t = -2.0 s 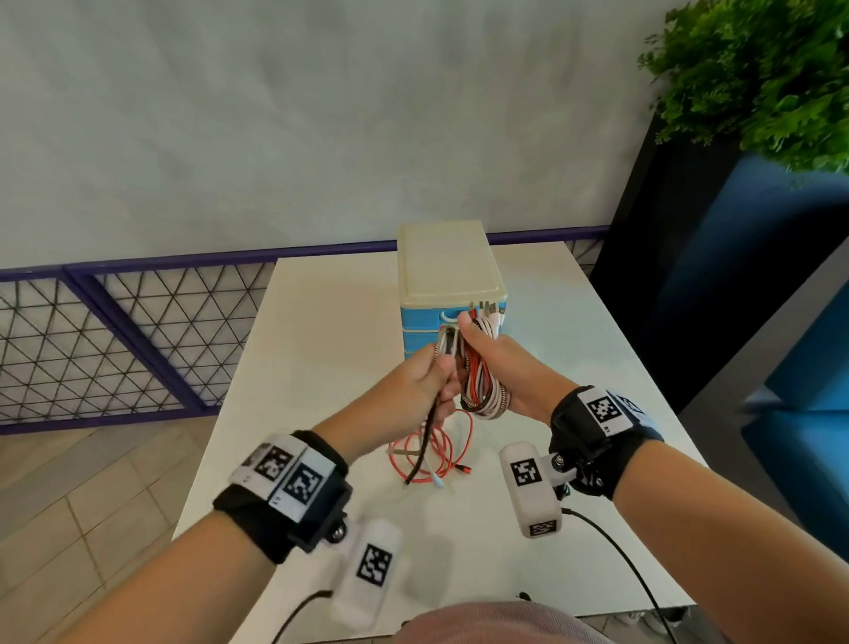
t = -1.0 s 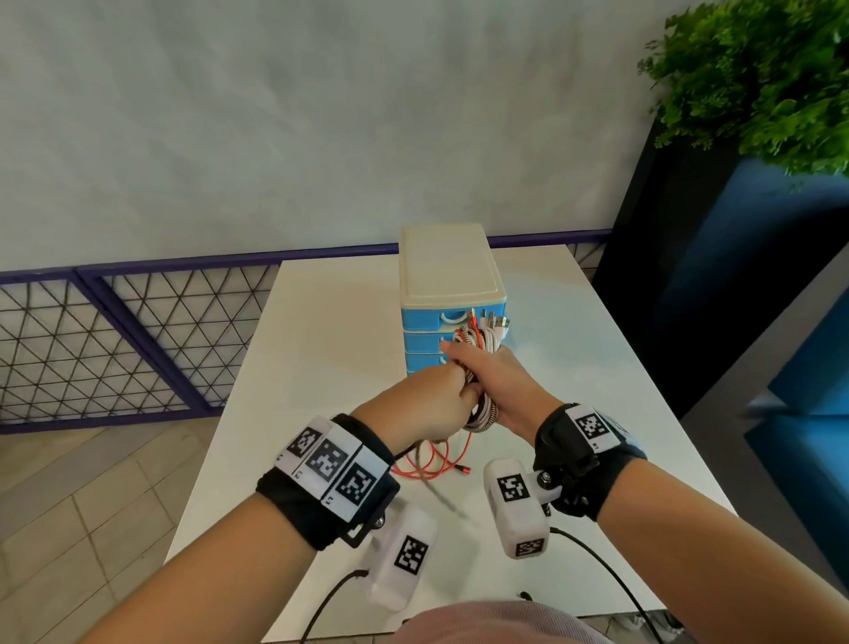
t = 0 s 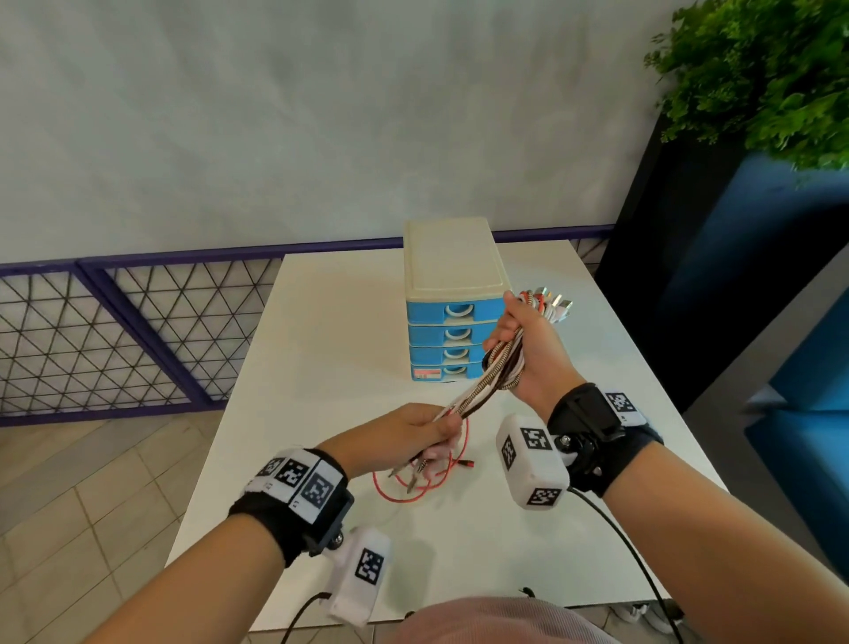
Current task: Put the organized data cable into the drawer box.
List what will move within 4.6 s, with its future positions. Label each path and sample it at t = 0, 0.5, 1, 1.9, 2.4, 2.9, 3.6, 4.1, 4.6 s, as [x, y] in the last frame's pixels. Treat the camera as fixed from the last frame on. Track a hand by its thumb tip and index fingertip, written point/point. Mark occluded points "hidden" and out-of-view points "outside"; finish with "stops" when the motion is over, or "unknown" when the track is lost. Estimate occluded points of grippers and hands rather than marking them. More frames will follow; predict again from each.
bundle of red, white and black data cables: [507, 356] [512, 361] [479, 393] [508, 368] [479, 377] [498, 370] [493, 387] [491, 395] [494, 383]
left hand: [464, 416]/[450, 448] [432, 405]/[428, 425] [454, 388]/[440, 353] [396, 329]/[410, 358] [467, 360]/[473, 367] [486, 367]/[474, 379] [454, 384]/[454, 385] [464, 362]/[445, 372] [483, 367]/[495, 375]
right hand: [505, 294]/[516, 316] [478, 329]/[491, 343] [432, 358]/[426, 376] [474, 345]/[481, 350] [459, 322]/[439, 333] [476, 356]/[469, 349] [462, 377]/[453, 369] [460, 366]/[451, 374] [467, 327]/[447, 341]

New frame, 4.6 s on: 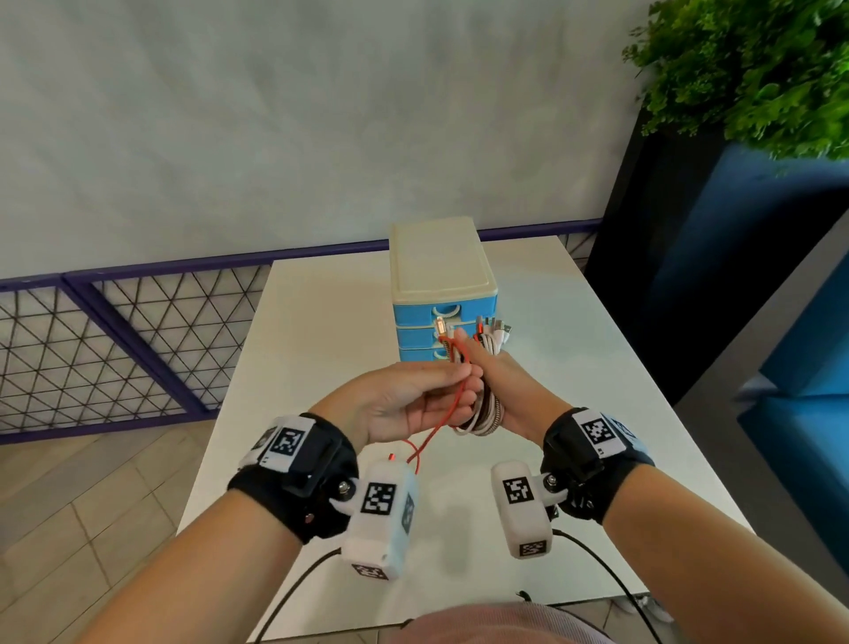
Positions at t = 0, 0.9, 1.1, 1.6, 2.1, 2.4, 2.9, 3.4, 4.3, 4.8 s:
bundle of red, white and black data cables: [480, 384] [509, 352] [489, 378] [481, 383] [475, 384] [497, 364] [492, 399] [498, 390] [518, 348] [473, 393]
left hand: [468, 369]/[480, 376] [424, 416]/[430, 432] [439, 375]/[436, 382] [432, 357]/[418, 385] [470, 371]/[471, 379] [468, 382]/[472, 410] [438, 402]/[443, 409] [402, 369]/[412, 393] [436, 414]/[435, 436] [439, 375]/[437, 361]
right hand: [451, 329]/[433, 343] [486, 332]/[483, 335] [461, 361]/[453, 353] [452, 369]/[446, 363] [446, 329]/[426, 344] [478, 348]/[475, 345] [458, 382]/[451, 382] [467, 377]/[466, 370] [501, 326]/[498, 330] [439, 370]/[428, 371]

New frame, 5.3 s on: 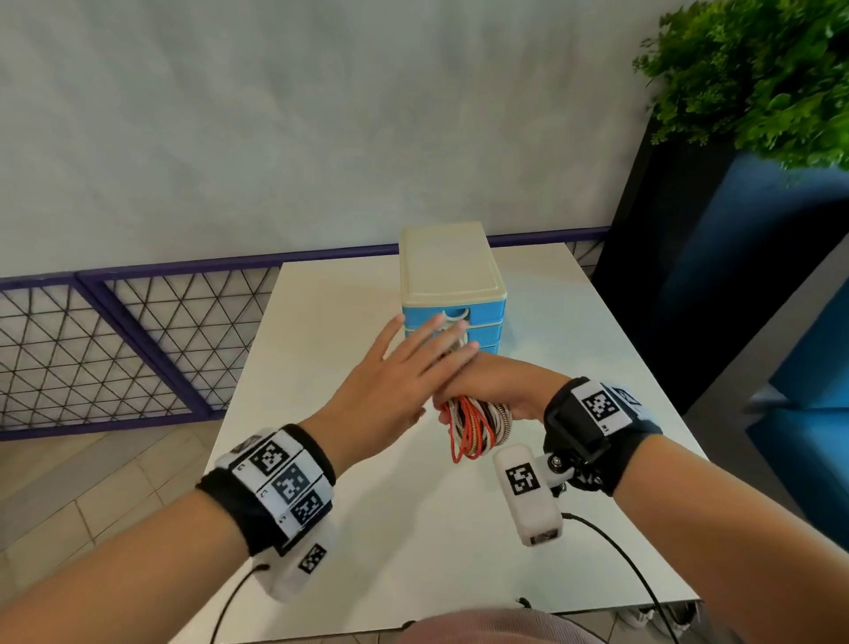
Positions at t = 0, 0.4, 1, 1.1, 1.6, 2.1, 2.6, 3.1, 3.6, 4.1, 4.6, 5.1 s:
bundle of red, white and black data cables: [476, 418] [462, 427] [426, 374] [412, 368] [427, 412] [456, 357] [461, 347] [487, 306] [457, 332] [448, 336] [447, 331] [442, 332]
blue plastic drawer: [454, 315] [454, 315] [454, 315] [454, 315] [454, 315] [454, 315] [452, 323] [466, 351] [458, 356] stops
left hand: [421, 411]/[465, 342] [438, 395]/[447, 373] [404, 384]/[402, 362] [398, 390]/[397, 378] [419, 439]/[419, 427] [410, 326]/[417, 298] [411, 307]/[425, 300] [430, 364]/[425, 304] [432, 362]/[455, 302] [426, 354]/[449, 310] [426, 352]/[428, 296] [457, 359]/[429, 293]
right hand: [434, 401]/[428, 401] [415, 419]/[418, 423] [417, 404]/[424, 333] [422, 422]/[419, 335] [450, 415]/[433, 372] [482, 354]/[468, 327] [488, 366]/[482, 349] [503, 331]/[519, 320] [459, 344]/[472, 340] [450, 340]/[458, 297] [451, 354]/[434, 316] [464, 343]/[436, 322]

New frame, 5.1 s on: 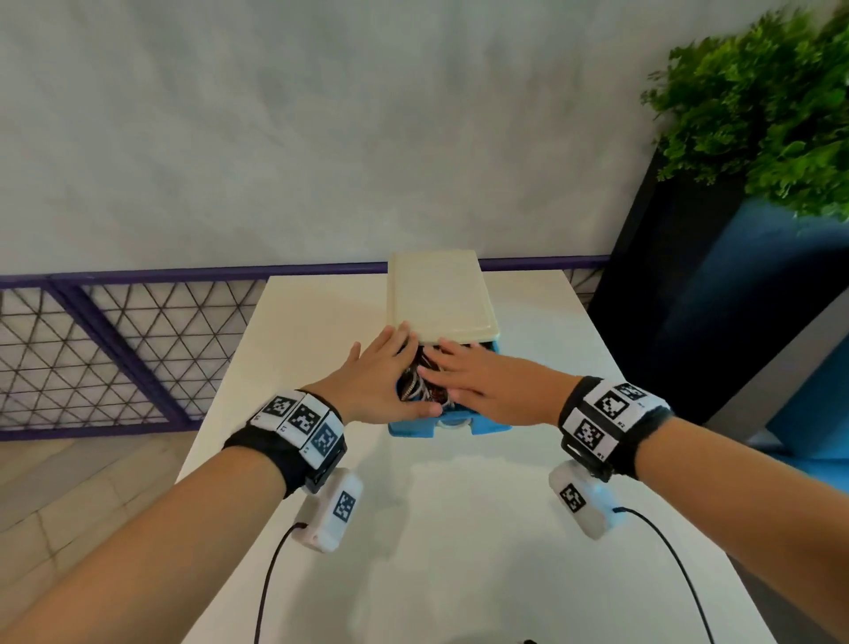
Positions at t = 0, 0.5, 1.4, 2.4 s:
bundle of red, white and black data cables: [427, 377] [433, 374] [444, 361] hidden
blue plastic drawer: [447, 397] [447, 397] [445, 375] [436, 354]
left hand: [441, 410]/[416, 331] [438, 431]/[416, 329] [432, 407]/[421, 343] [406, 343]/[414, 337]
right hand: [450, 391]/[422, 365] [433, 396]/[412, 360] [440, 390]/[423, 367] [459, 341]/[441, 324]

